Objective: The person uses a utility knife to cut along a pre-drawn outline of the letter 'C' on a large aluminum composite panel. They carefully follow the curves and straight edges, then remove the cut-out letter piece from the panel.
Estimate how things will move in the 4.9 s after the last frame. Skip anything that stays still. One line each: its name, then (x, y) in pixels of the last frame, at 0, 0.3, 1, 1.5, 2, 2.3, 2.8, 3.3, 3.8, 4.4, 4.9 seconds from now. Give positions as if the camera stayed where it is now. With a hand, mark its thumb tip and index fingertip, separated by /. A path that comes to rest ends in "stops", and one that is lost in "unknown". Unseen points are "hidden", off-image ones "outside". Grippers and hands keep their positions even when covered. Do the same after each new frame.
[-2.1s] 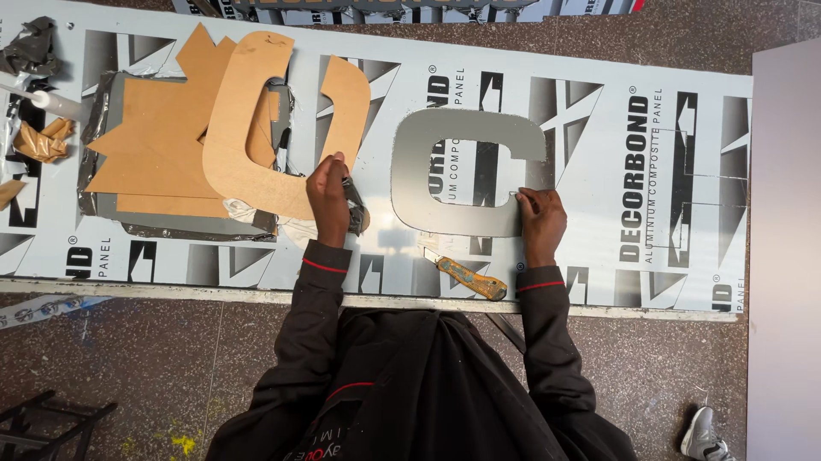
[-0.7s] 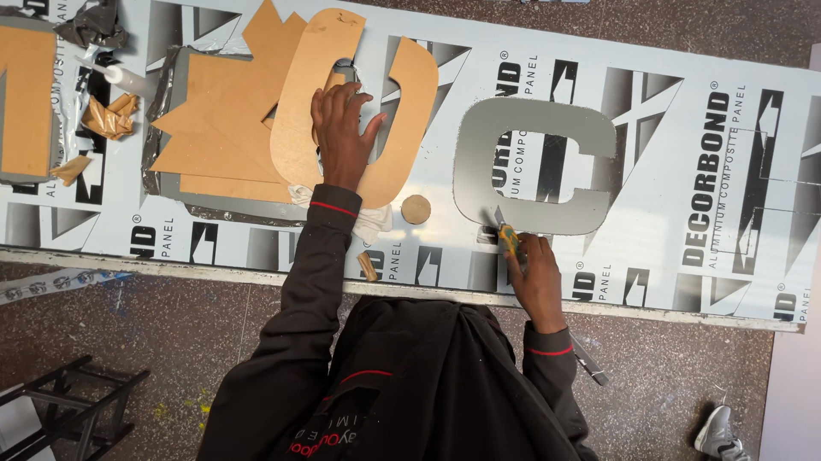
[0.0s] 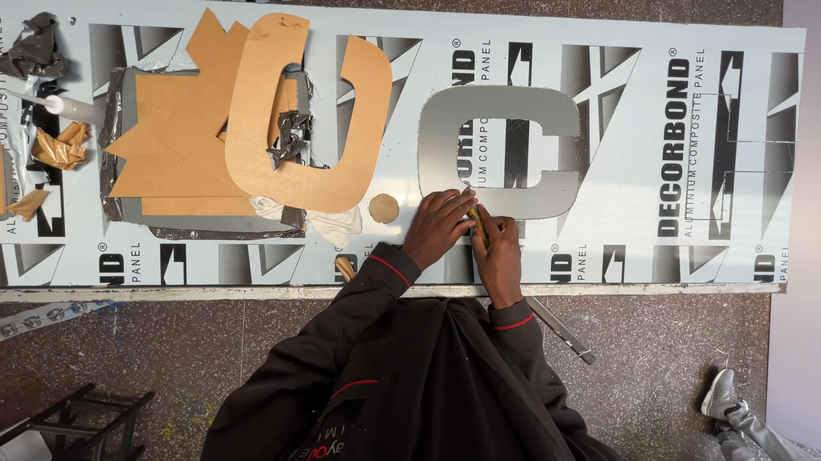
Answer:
yellow utility knife: (480, 220) (479, 220) (479, 219) (473, 242) (477, 246) (477, 246) (471, 243) (482, 216) (490, 208) (494, 251) (494, 251)
left hand: (475, 221)/(477, 200) (477, 219)/(477, 198) (474, 214)/(477, 193) (472, 183)/(467, 184) (471, 149)/(469, 145) (458, 162)/(464, 155) (471, 180)/(464, 183) (463, 151)/(461, 151) (458, 156)/(466, 154) (487, 170)/(478, 169) (479, 143)/(469, 117)
right hand: (476, 234)/(479, 208) (479, 232)/(480, 207) (477, 227)/(480, 204) (469, 253)/(476, 230) (468, 184)/(474, 180) (466, 183)/(471, 182) (465, 258)/(473, 226) (489, 232)/(483, 203) (493, 217)/(499, 190) (485, 188)/(501, 175) (498, 159)/(494, 153)

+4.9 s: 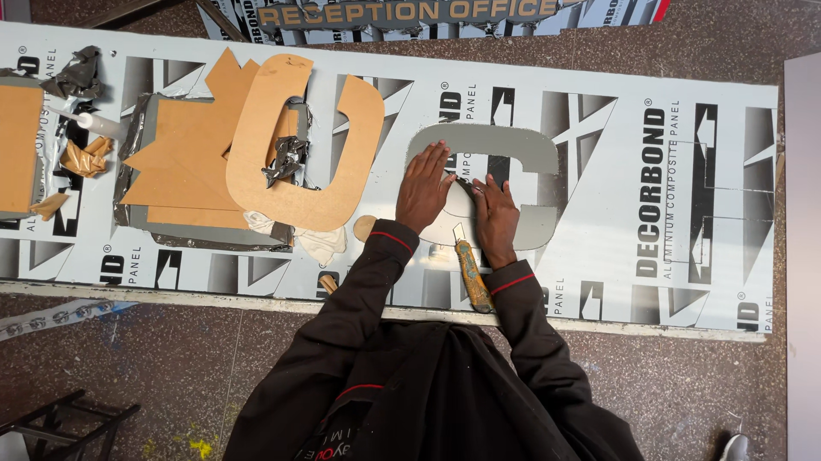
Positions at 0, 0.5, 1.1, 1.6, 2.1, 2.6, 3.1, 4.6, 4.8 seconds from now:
dark-backed protective film piece: (485, 179) (499, 188) (608, 206) (567, 190) (621, 184) (624, 207) stops
left hand: (456, 174)/(449, 151) (459, 177)/(454, 150) (463, 175)/(457, 151) (555, 177)/(561, 169) (567, 180)/(568, 168) (588, 166)/(579, 160) (589, 137)/(588, 138) (574, 101)/(570, 96) (561, 137)/(537, 85)
right hand: (475, 190)/(473, 185) (521, 198)/(513, 198) (649, 219)/(636, 227) (570, 229)/(600, 202) (588, 184)/(582, 194) (607, 199)/(605, 203) (560, 149)/(581, 129) (558, 133)/(562, 114) (571, 123)/(574, 113)

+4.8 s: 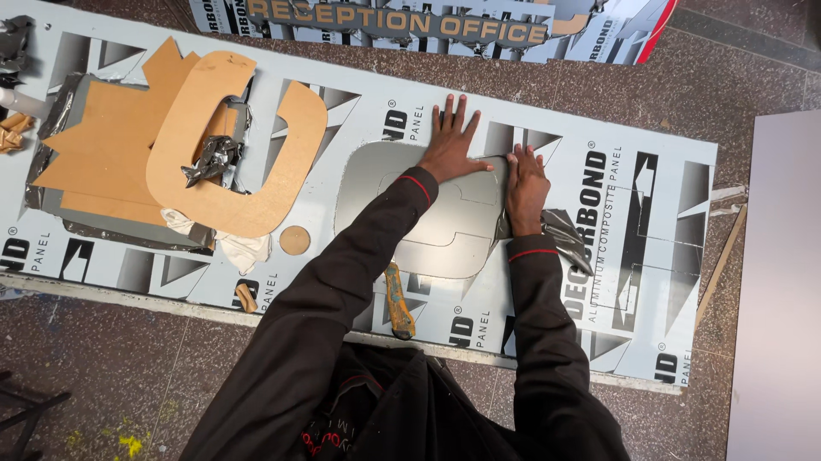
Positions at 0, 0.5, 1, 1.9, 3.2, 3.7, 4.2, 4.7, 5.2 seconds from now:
yellow utility knife: (398, 301) (398, 301) (398, 301) (398, 301) (398, 301) (398, 301) (398, 301) (398, 301) (364, 269)
left hand: (496, 168)/(479, 113) (493, 137)/(471, 129) (456, 149)/(438, 113) (409, 146)/(381, 98) (363, 128)/(362, 126) (350, 117)/(350, 113) (352, 120)/(355, 115) (321, 180)/(335, 175) (307, 196)/(302, 194)
right hand: (508, 155)/(513, 145) (461, 154)/(481, 111) (454, 146)/(451, 137) (429, 125)/(429, 116) (358, 111)/(356, 130) (335, 138)/(338, 157) (319, 164)/(332, 180) (304, 238)/(312, 241) (352, 276)/(370, 261)

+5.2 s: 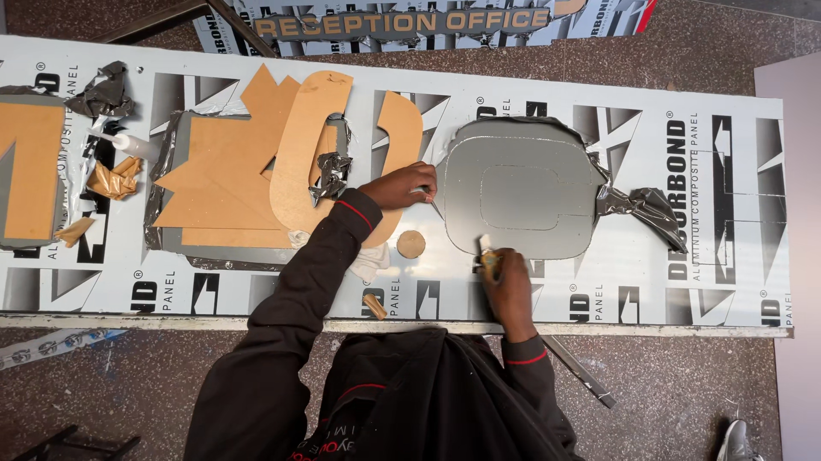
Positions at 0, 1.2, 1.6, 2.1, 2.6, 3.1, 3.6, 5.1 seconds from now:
yellow utility knife: (490, 262) (428, 298) stops
left hand: (434, 201)/(427, 199) (429, 225)/(422, 225) (423, 236)/(427, 227) (457, 251)/(451, 251) (456, 257)/(450, 258) (457, 258)/(443, 261) (512, 283)/(506, 265) (553, 287)/(548, 288)
right hand: (482, 271)/(497, 255) (438, 236)/(446, 240) (440, 255)/(442, 249) (465, 259)/(469, 244) (464, 259)/(465, 261) (480, 270)/(487, 256) (513, 282)/(515, 278) (569, 278)/(577, 256)

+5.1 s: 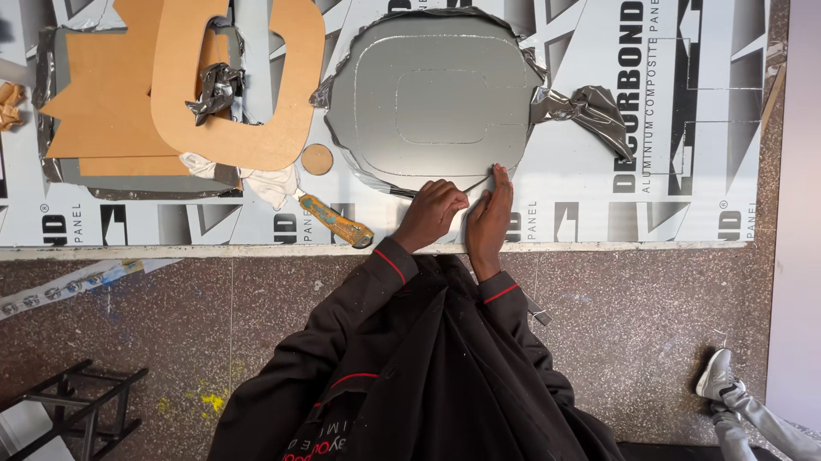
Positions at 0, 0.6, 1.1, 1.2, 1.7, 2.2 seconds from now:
left hand: (466, 203)/(463, 204) (469, 207)/(451, 173) (461, 202)/(457, 200) (465, 204)/(462, 203) (462, 198)/(461, 179) (515, 185)/(501, 173)
right hand: (488, 194)/(493, 168) (467, 188)/(472, 193) (470, 197)/(471, 196) (499, 173)/(502, 173) (520, 179)/(517, 200) (546, 168)/(541, 177)

